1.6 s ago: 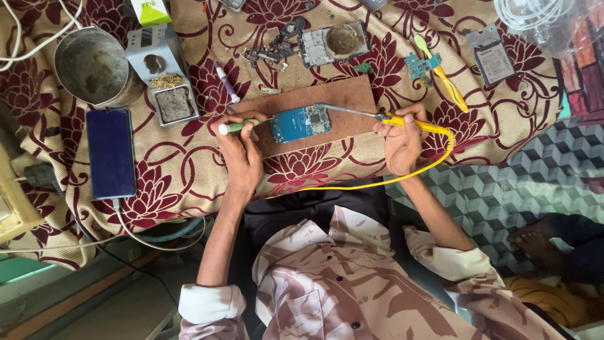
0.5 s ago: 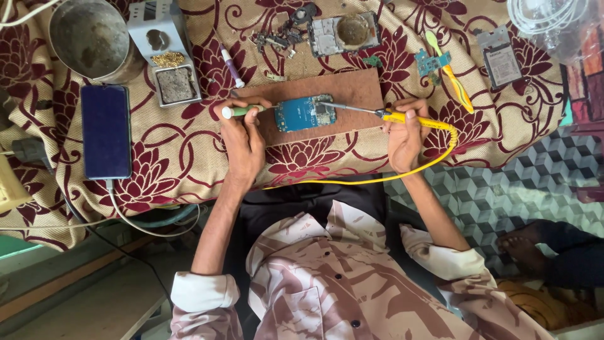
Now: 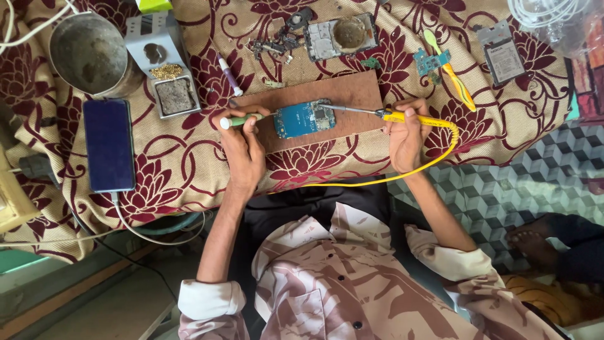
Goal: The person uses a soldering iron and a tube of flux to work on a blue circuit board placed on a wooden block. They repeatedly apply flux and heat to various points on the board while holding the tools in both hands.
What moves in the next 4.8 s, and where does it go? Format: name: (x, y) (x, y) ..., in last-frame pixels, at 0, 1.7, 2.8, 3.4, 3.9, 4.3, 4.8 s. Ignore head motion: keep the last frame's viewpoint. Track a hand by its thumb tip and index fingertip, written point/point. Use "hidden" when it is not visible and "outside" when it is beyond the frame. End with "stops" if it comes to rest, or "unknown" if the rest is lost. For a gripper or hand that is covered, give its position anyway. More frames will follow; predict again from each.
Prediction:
yellow soldering iron: (397, 117) (365, 51) (388, 120) (405, 85) (395, 85) (393, 80) (392, 79)
green screwdriver with white cap: (240, 121) (251, 109) (249, 102) stops
left hand: (247, 117)/(243, 116) (258, 106)/(254, 104) (257, 101)/(253, 98) stops
right hand: (411, 111)/(404, 111) (355, 48)/(375, 49) (385, 126)/(389, 111) (424, 77)/(408, 80) (412, 73)/(399, 79) (408, 68)/(396, 75) (406, 64)/(395, 74)

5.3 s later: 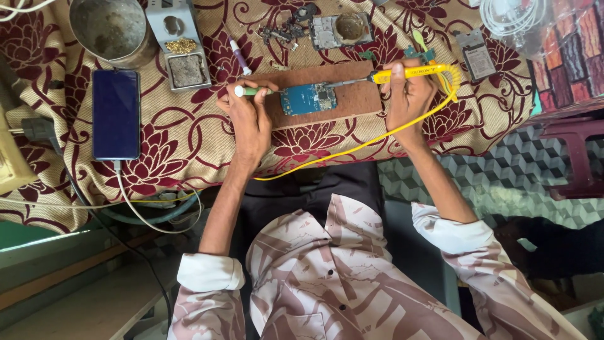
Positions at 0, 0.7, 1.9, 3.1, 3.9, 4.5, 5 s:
yellow soldering iron: (384, 76) (371, 64) (373, 80) (396, 75) (382, 105) stops
green screwdriver with white cap: (252, 92) (249, 95) (243, 94) (247, 94) (243, 100) stops
right hand: (397, 64)/(386, 72) (373, 51)/(380, 66) (376, 66)/(378, 80) (416, 63)/(392, 63) (398, 99)/(380, 92) (399, 104)/(378, 98) (406, 102)/(384, 96)

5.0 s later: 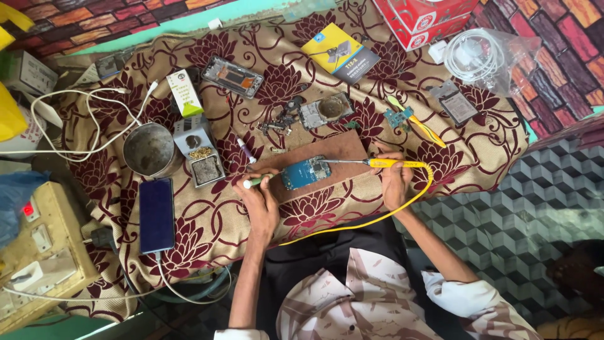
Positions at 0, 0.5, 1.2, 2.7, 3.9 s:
green screwdriver with white cap: (257, 181) (257, 180) (257, 180) (258, 184) (264, 191)
left hand: (265, 176)/(264, 176) (265, 178)/(264, 176) (265, 177)/(264, 175) (268, 178)/(265, 177) (174, 211)/(147, 219)

